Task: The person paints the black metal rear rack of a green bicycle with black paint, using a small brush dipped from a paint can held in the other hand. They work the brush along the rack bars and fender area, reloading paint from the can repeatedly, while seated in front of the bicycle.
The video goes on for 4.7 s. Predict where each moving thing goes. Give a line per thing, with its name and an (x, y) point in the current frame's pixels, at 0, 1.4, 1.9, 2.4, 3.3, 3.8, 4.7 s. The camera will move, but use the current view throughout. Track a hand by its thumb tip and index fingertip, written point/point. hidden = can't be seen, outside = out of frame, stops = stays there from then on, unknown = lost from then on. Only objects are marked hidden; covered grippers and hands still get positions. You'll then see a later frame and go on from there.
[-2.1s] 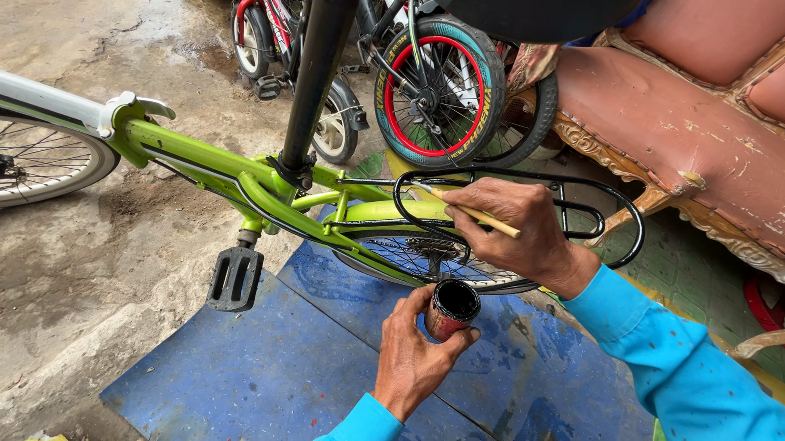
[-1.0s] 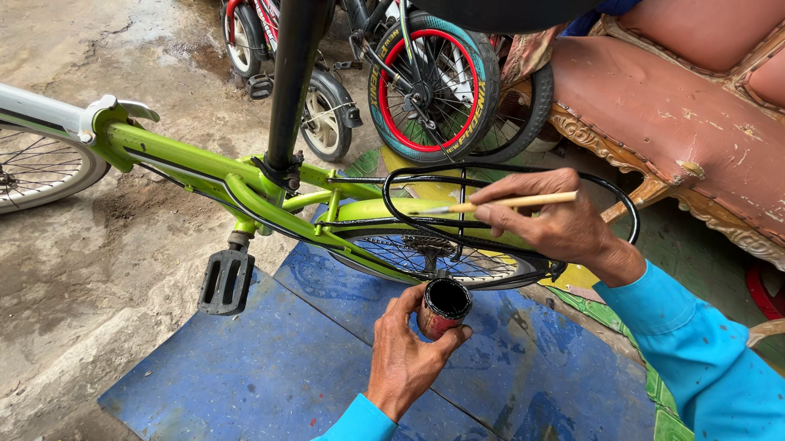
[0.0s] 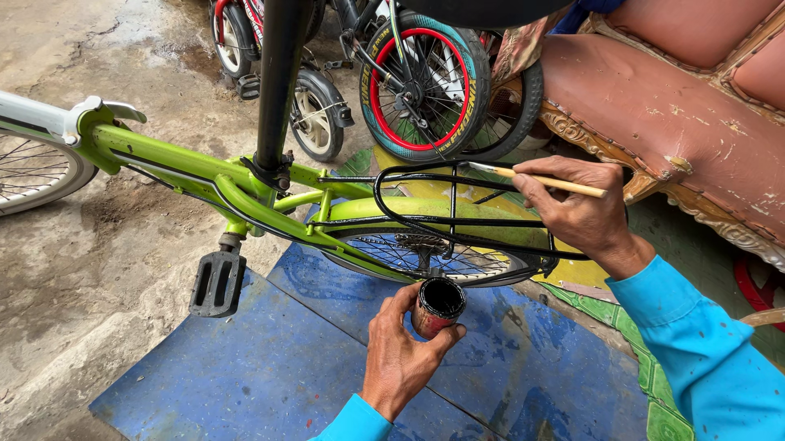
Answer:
small wooden-handled paintbrush: (531, 178) (563, 180) (553, 187) (577, 200) (621, 204) (564, 191) (558, 154)
right hand: (519, 178)/(519, 167) (546, 173)/(549, 166) (542, 186)/(543, 176) (563, 196)/(564, 188) (605, 195)/(607, 187) (551, 188)/(554, 180) (549, 148)/(543, 152)

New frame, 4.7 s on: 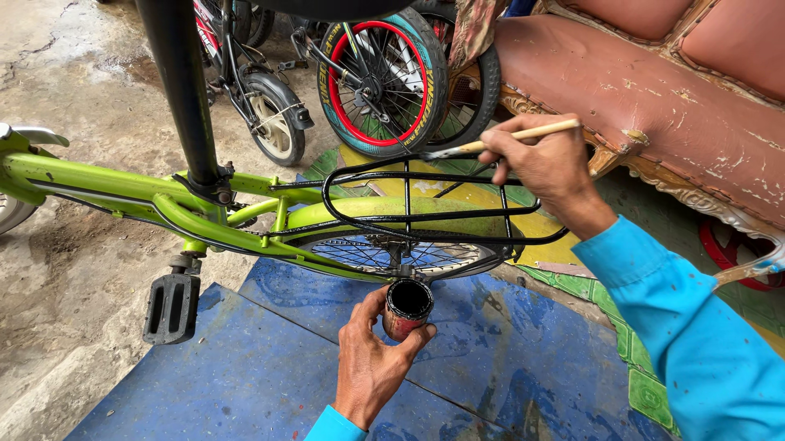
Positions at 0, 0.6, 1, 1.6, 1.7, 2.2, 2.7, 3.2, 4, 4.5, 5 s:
small red can of black paint: (407, 309) (403, 307) (405, 307) (411, 305) (411, 305) (417, 309) (417, 310) (418, 310) (419, 310) (424, 312) (464, 339)
small wooden-handled paintbrush: (498, 141) (457, 124) (492, 124) (578, 140) (575, 163) (586, 181) (580, 179) (568, 181) (607, 171) (625, 183) (566, 326)
left hand: (431, 329)/(400, 291) (426, 329)/(394, 292) (427, 327)/(395, 290) (432, 326)/(402, 288) (433, 324)/(403, 288) (439, 329)/(410, 293) (439, 329)/(408, 291) (441, 330)/(410, 292) (442, 329)/(412, 294) (446, 333)/(415, 294) (477, 368)/(460, 314)
right hand: (488, 136)/(484, 140) (446, 124)/(444, 128) (486, 118)/(483, 124) (560, 132)/(558, 134) (560, 160)/(558, 154) (570, 178)/(571, 169) (565, 183)/(563, 170) (552, 185)/(550, 173) (595, 171)/(594, 160) (602, 168)/(608, 168) (552, 339)/(540, 325)

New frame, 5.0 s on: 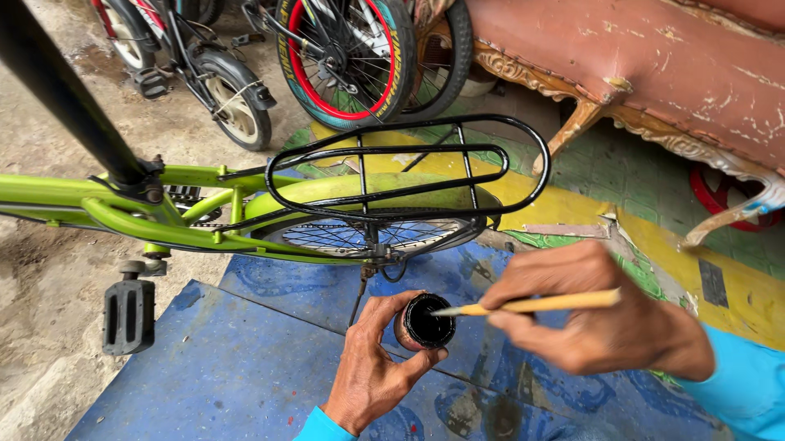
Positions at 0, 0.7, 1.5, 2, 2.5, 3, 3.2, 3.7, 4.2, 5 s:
small red can of black paint: (426, 323) (431, 324) (409, 310) (402, 309) (401, 306) (397, 309) (394, 310) (392, 311) (380, 303) (398, 300)
small wooden-handled paintbrush: (521, 306) (497, 316) (583, 178) (541, 166) (562, 176) (561, 172) (555, 170) (502, 170) (465, 171) (617, 217)
left hand: (440, 354)/(421, 298) (444, 356)/(425, 297) (432, 334)/(399, 284) (424, 334)/(395, 284) (422, 332)/(395, 284) (421, 334)/(391, 286) (416, 337)/(385, 288) (412, 339)/(383, 289) (399, 331)/(371, 283) (420, 324)/(388, 280)
right hand: (508, 321)/(494, 309) (480, 323)/(475, 315) (578, 187)/(566, 169) (545, 178)/(521, 161) (560, 180)/(539, 161) (556, 179)/(544, 162) (554, 180)/(545, 160) (523, 170)/(526, 164) (499, 180)/(503, 169) (595, 211)/(586, 204)

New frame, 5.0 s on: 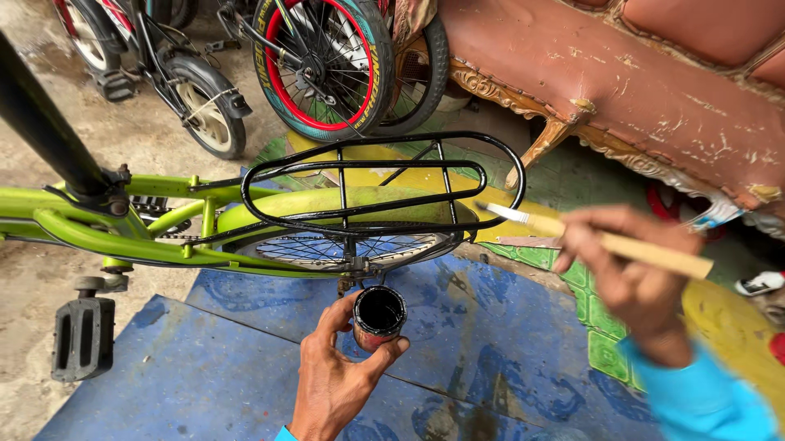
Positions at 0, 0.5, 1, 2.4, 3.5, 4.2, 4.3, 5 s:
small red can of black paint: (379, 317) (383, 314) (390, 315) (394, 312) (396, 313) (400, 313) (400, 315) (394, 311)
small wooden-handled paintbrush: (591, 236) (572, 275) (557, 298) (566, 294) (595, 268) (546, 239) (538, 229) (534, 234)
left hand: (401, 342)/(369, 297) (409, 340)/(382, 297) (414, 341)/(389, 299) (419, 339)/(397, 303) (420, 341)/(397, 304) (423, 338)/(398, 298) (424, 339)/(399, 301) (418, 334)/(391, 297)
right hand: (571, 230)/(562, 223) (562, 272)/(559, 260) (553, 294)/(558, 279) (559, 297)/(558, 279) (592, 270)/(592, 256) (569, 247)/(558, 243) (556, 233)/(545, 230) (551, 224)/(537, 225)

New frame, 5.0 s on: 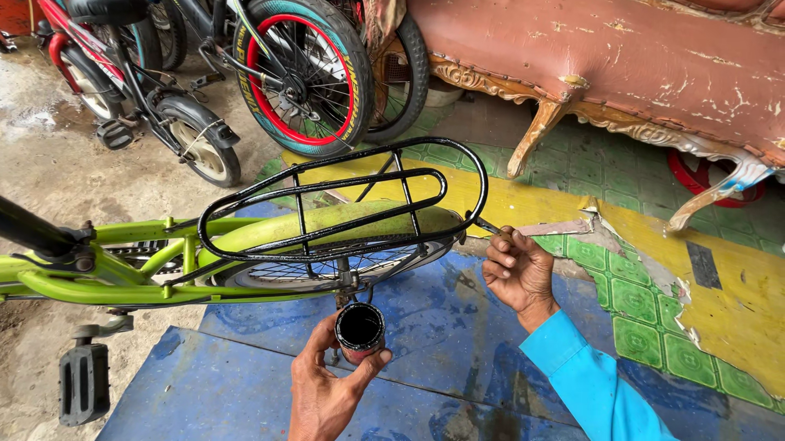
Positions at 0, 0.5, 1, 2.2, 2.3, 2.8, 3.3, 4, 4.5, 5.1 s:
small red can of black paint: (361, 332) (357, 332) (380, 351) (357, 349) (341, 344) (220, 347) (218, 351) (245, 340) (253, 342) (291, 337)
small wooden-handled paintbrush: (503, 235) (503, 299) (458, 346) (439, 381) (430, 379) (324, 351) (347, 338) (423, 337) (409, 322) (473, 310)
left hand: (386, 354)/(358, 317) (380, 354)/(348, 313) (399, 377)/(374, 326) (380, 375)/(347, 326) (365, 367)/(327, 323) (253, 356)/(219, 332) (247, 362)/(218, 335) (275, 353)/(245, 325) (284, 353)/(258, 329) (321, 356)/(292, 326)
right hand: (519, 223)/(505, 225) (517, 291)/(500, 286) (432, 350)/(428, 338) (415, 373)/(408, 357) (408, 372)/(403, 353) (314, 352)/(308, 332) (338, 336)/(334, 319) (412, 328)/(409, 314) (400, 321)/(396, 308) (462, 308)/(464, 293)

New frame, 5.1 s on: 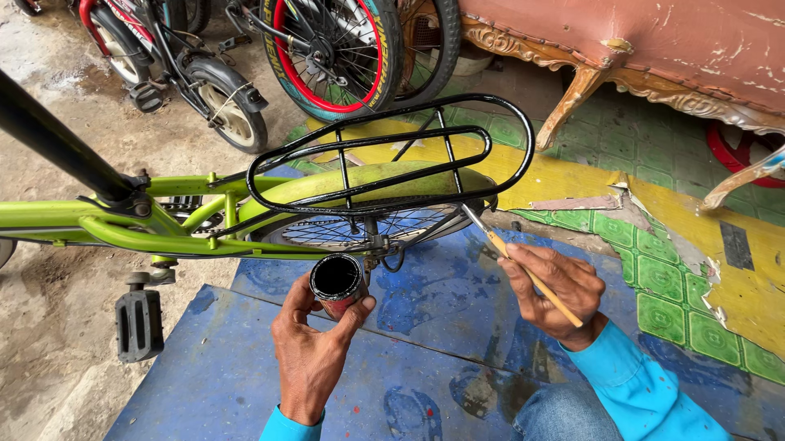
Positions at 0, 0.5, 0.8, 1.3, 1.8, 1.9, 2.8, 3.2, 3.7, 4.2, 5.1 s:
small red can of black paint: (340, 284) (364, 285) (365, 286) (366, 289) (361, 288) (360, 289) (359, 292) (363, 288) (357, 286) (350, 296) (349, 298)
small wooden-handled paintbrush: (520, 263) (523, 274) (532, 277) (523, 273) (500, 284) (502, 281) (522, 212) (513, 207) (598, 233) (418, 179) (414, 142)
left hand: (368, 302)/(340, 274) (393, 305)/(364, 275) (396, 306)/(367, 275) (394, 307)/(363, 272) (387, 308)/(355, 273) (386, 308)/(352, 274) (386, 311)/(350, 274) (388, 307)/(355, 273) (381, 302)/(346, 265) (374, 317)/(337, 275) (370, 320)/(335, 279)
right hand: (507, 262)/(512, 246) (511, 279)/(512, 262) (518, 276)/(518, 262) (514, 275)/(510, 258) (495, 273)/(486, 256) (494, 272)/(488, 255) (536, 220)/(527, 203) (531, 214)/(517, 204) (606, 228)/(590, 221) (400, 196)/(394, 186) (411, 156)/(403, 150)

